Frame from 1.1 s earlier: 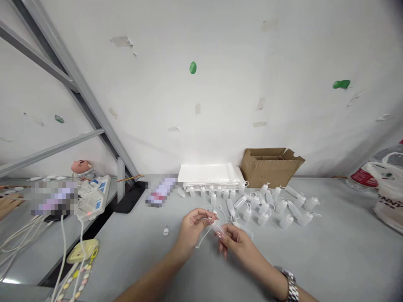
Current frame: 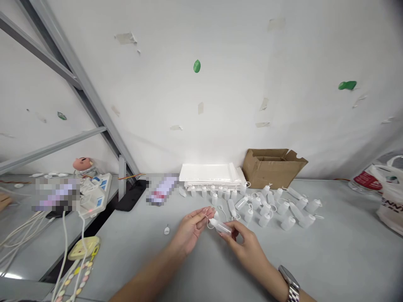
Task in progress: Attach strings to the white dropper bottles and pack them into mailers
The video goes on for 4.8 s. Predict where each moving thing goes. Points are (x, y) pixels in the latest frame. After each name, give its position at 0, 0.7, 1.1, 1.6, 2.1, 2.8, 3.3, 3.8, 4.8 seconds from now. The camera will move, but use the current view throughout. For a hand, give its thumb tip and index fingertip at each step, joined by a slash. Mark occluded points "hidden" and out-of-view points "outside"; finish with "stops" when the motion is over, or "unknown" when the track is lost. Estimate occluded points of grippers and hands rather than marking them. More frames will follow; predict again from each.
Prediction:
white dropper bottle with string: (220, 226) (221, 226) (221, 227) (222, 229) (222, 226) (221, 228) (201, 209) stops
left hand: (206, 210)/(209, 209) (207, 211)/(209, 210) (208, 211)/(210, 210) (211, 213)/(212, 214) (206, 208)/(212, 208) (213, 215)/(218, 217) (204, 207)/(204, 202) (176, 211)/(173, 206) (175, 198)/(185, 191)
right hand: (221, 232)/(221, 232) (222, 233)/(222, 233) (222, 233)/(222, 234) (223, 234)/(223, 237) (222, 231)/(221, 234) (222, 233)/(220, 237) (229, 221)/(226, 213) (237, 215)/(233, 211) (227, 209)/(224, 211)

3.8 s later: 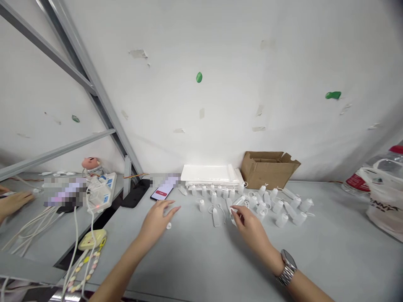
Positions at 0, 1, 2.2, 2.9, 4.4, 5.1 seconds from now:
white dropper bottle with string: hidden hidden (211, 210) (217, 215) (217, 219) (220, 223)
left hand: (178, 207)/(175, 202) (177, 196)/(186, 190) (211, 205)/(211, 201) (201, 212)/(205, 214) (214, 211)/(222, 220) (216, 211)/(224, 220)
right hand: (234, 211)/(231, 209) (225, 206)/(222, 209) (210, 214)/(208, 211) (218, 216)/(218, 218) (216, 221)/(218, 229) (222, 219)/(218, 227)

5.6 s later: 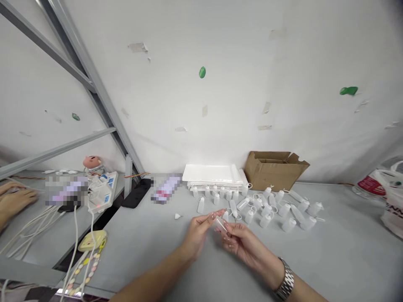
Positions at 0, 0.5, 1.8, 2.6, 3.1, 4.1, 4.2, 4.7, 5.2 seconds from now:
small white dropper cap: (178, 216) (178, 216) (178, 216) (178, 216) (184, 208) (209, 216) stops
left hand: (217, 214)/(224, 218) (216, 211)/(223, 216) (216, 213)/(220, 211) (217, 212)/(224, 216) (186, 209)/(181, 206) (208, 222)/(213, 211) (208, 222)/(213, 213) (210, 214)/(212, 211) (213, 215)/(214, 213)
right hand: (225, 225)/(220, 234) (223, 220)/(221, 227) (221, 228)/(220, 222) (222, 222)/(220, 233) (222, 221)/(220, 233) (220, 225)/(221, 227) (220, 225)/(222, 227) stops

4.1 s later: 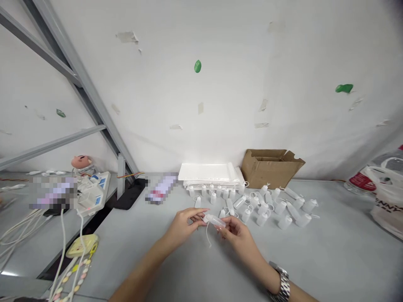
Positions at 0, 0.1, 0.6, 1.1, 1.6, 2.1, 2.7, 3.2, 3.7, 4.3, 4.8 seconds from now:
left hand: (205, 222)/(209, 211) (205, 222)/(209, 213) (206, 214)/(208, 211) (209, 216)/(211, 214) (209, 215)/(212, 213) (212, 218)/(214, 214) (206, 212)/(209, 209) (209, 215)/(210, 215) stops
right hand: (216, 225)/(218, 227) (217, 226)/(219, 227) (220, 226)/(220, 224) (218, 228)/(220, 224) (215, 230)/(220, 235) (222, 218)/(215, 235) (221, 223)/(215, 224) (217, 232)/(213, 224) (221, 232)/(216, 222) (223, 217)/(218, 234) (223, 218)/(214, 231)

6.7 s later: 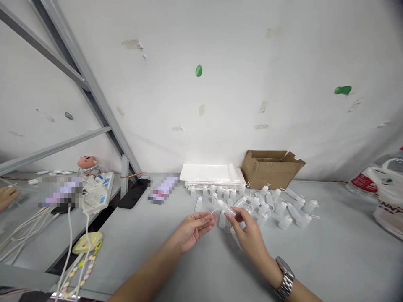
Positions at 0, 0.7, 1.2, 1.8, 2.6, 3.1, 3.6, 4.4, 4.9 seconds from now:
white dropper bottle with string: (227, 209) (218, 220) (218, 220) (219, 221) (221, 217) (220, 221) (208, 230) (186, 213) (186, 213)
small white dropper cap: (220, 202) (210, 218) (210, 217) (210, 219) (212, 214) (211, 219) (202, 225) (193, 209) (193, 209)
left hand: (210, 216)/(211, 214) (204, 210)/(205, 210) (205, 210)/(204, 210) (206, 211)/(205, 211) (205, 205)/(208, 217) (210, 213)/(209, 227) (210, 228)/(211, 224) (205, 182)/(206, 168) (188, 170)/(181, 174)
right hand: (228, 214)/(228, 212) (227, 225)/(221, 218) (227, 224)/(222, 219) (228, 225)/(221, 221) (228, 221)/(224, 216) (228, 224)/(223, 222) (213, 236)/(210, 244) (234, 243)/(232, 241) (247, 235)/(246, 236)

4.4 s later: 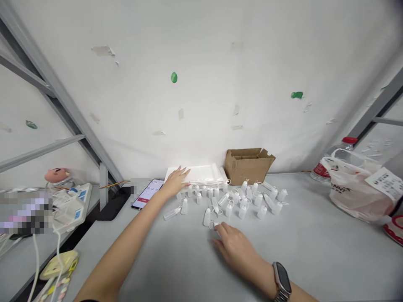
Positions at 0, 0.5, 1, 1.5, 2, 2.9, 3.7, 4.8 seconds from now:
white dropper bottle with string: (218, 227) (223, 226) (224, 213) (222, 207) (209, 212) (196, 202) (193, 198) hidden
white bubble mailer: (193, 174) (193, 174) (181, 164) (197, 236) (190, 255) (192, 251) (189, 248) (191, 251)
left hand: (190, 184)/(190, 170) (172, 173)/(166, 178) (155, 170)/(152, 173) (166, 270)/(177, 249) (190, 207)/(193, 206) (184, 203)/(188, 205) (182, 201)/(185, 200) (182, 204)/(186, 203)
right hand: (217, 238)/(216, 236) (229, 229)/(229, 230) (229, 217)/(223, 215) (224, 209)/(219, 209) (206, 215)/(208, 212) (195, 209)/(201, 209) (193, 199)/(193, 194) (212, 185)/(212, 190)

